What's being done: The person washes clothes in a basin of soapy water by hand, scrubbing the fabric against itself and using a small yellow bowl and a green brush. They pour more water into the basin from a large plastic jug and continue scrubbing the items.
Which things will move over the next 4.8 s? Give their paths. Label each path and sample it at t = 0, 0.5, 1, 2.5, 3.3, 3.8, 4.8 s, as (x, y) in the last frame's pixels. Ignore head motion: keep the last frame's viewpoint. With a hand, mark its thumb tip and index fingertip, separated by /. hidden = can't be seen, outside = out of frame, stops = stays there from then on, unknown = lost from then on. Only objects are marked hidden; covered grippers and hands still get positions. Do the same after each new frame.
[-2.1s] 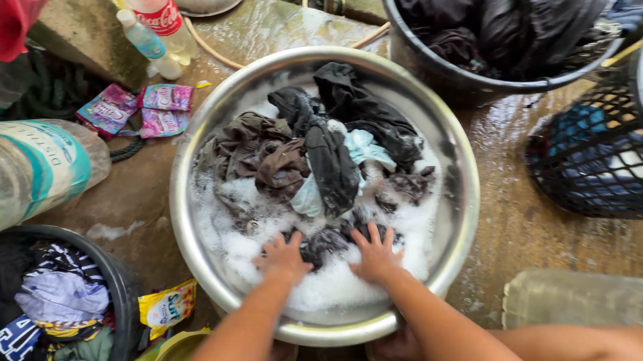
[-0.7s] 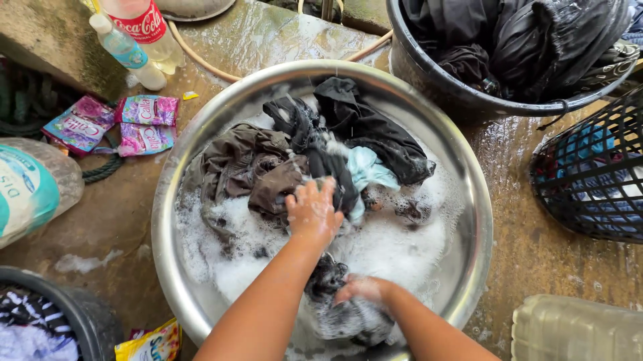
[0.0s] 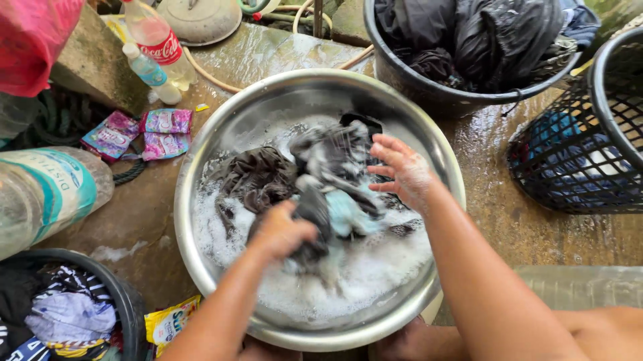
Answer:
small black garment: hidden hidden hidden (376, 257) (332, 274) (336, 259) (328, 264)
dark grey garment: (313, 216) (246, 95) (251, 170) (257, 150) stops
light blue cloth: (347, 211) (317, 105) (276, 132) stops
large black garment: (360, 135) (376, 157) (333, 158) stops
brown garment: (256, 180) (274, 199) (261, 214) stops
maroon patterned cloth: hidden (317, 226) (317, 226) (348, 233) (324, 231) (310, 220) (310, 220)
left hand: (312, 238)/(311, 217) (241, 106)/(254, 72) (300, 232)/(268, 186) (356, 227)/(364, 227) (313, 263)/(294, 245) (320, 275)/(309, 263) (326, 247)/(319, 246)
right hand: (379, 150)/(373, 143) (384, 191)/(407, 169) (326, 218)/(342, 176) (382, 218)/(368, 214) (352, 259)/(350, 250) (352, 252)/(357, 236) (346, 256)/(350, 252)

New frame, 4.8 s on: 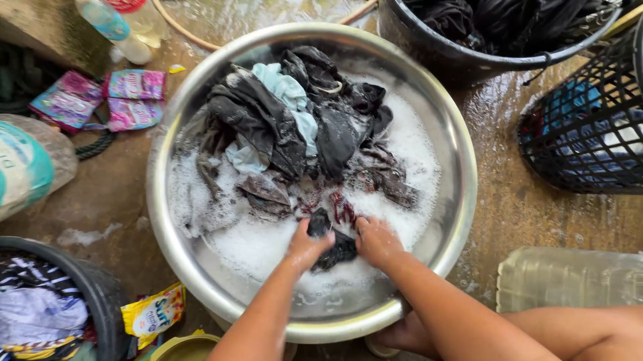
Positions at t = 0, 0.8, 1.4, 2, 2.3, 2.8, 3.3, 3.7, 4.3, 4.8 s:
small black garment: (332, 244) (332, 262) (326, 256) (314, 255) (319, 243) (322, 266) (328, 259) (337, 247) (334, 238) (324, 251)
left hand: (330, 226)/(321, 224) (326, 241)/(315, 244) (315, 241)/(311, 245) (297, 244)/(290, 245) (323, 234)/(337, 241) (328, 234)/(337, 239) (324, 238)/(322, 242) (331, 232)/(324, 228) (319, 235)/(322, 231) (321, 230)/(336, 239)
right hand: (353, 237)/(356, 231) (358, 232)/(370, 232) (355, 237)/(366, 225) (346, 245)/(354, 227) (313, 245)/(318, 249) (320, 239)/(324, 238) (338, 247)/(341, 228) (341, 232)/(349, 237) (342, 239)/(351, 236) (312, 231)/(321, 241)

